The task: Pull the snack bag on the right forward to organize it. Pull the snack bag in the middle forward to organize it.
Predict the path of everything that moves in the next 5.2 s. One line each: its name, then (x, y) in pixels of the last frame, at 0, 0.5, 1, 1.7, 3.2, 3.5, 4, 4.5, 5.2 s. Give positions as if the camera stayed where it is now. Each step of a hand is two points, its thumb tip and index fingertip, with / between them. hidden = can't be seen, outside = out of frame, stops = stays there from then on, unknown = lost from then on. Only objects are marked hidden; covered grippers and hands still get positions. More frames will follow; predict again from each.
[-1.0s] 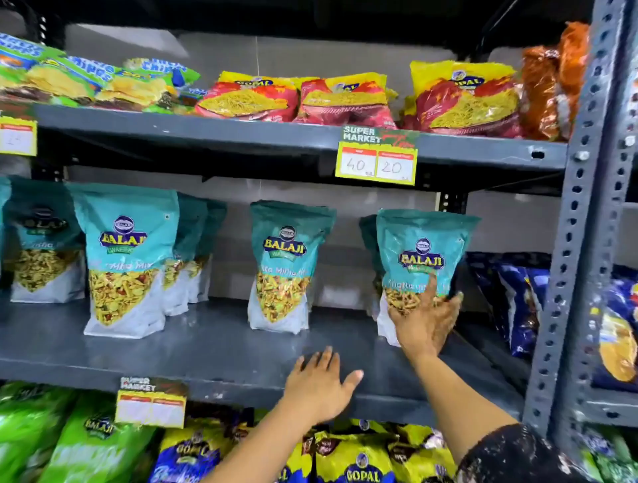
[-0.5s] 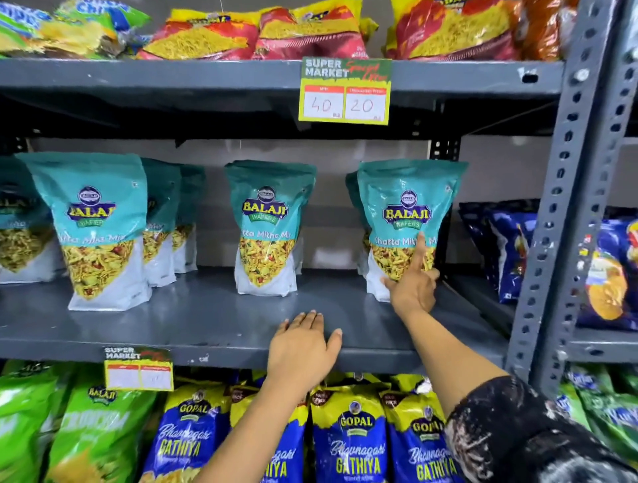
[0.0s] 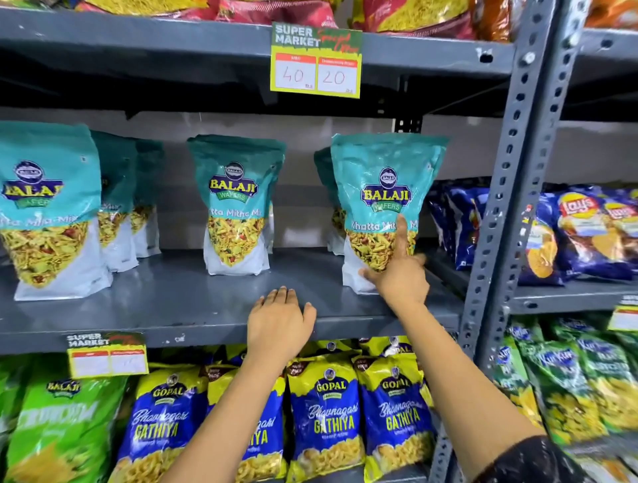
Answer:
teal Balaji snack bag: (384, 211) (399, 216) (401, 217) (413, 217) stops
teal Balaji snack bag: (235, 204) (235, 204) (235, 204) (235, 204) (219, 213) (216, 220) (207, 220) (222, 217) (226, 218)
left hand: (304, 303)/(287, 289) (305, 303)/(287, 291) (305, 303)/(288, 290) (247, 304)/(227, 290) (173, 301)/(167, 283) (173, 301)/(168, 284) (174, 302)/(169, 284) (174, 302)/(169, 284) (161, 299)/(162, 286)
right hand: (361, 268)/(404, 216) (370, 282)/(421, 222) (372, 280)/(425, 220) (296, 271)/(344, 219) (192, 285)/(229, 224) (187, 299)/(224, 230) (173, 311)/(212, 251) (190, 298)/(229, 250) (175, 283)/(220, 246)

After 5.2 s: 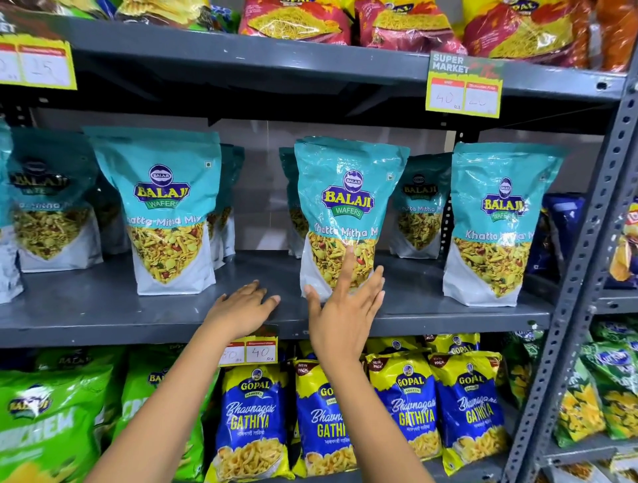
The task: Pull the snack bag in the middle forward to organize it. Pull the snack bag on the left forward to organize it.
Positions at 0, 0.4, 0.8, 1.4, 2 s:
left hand: (277, 295)/(265, 284) (191, 318)/(198, 299) (115, 300)/(111, 286) stops
right hand: (309, 280)/(356, 247) (184, 289)/(223, 243) (133, 267)/(179, 217) (135, 274)/(165, 221) (126, 281)/(161, 224)

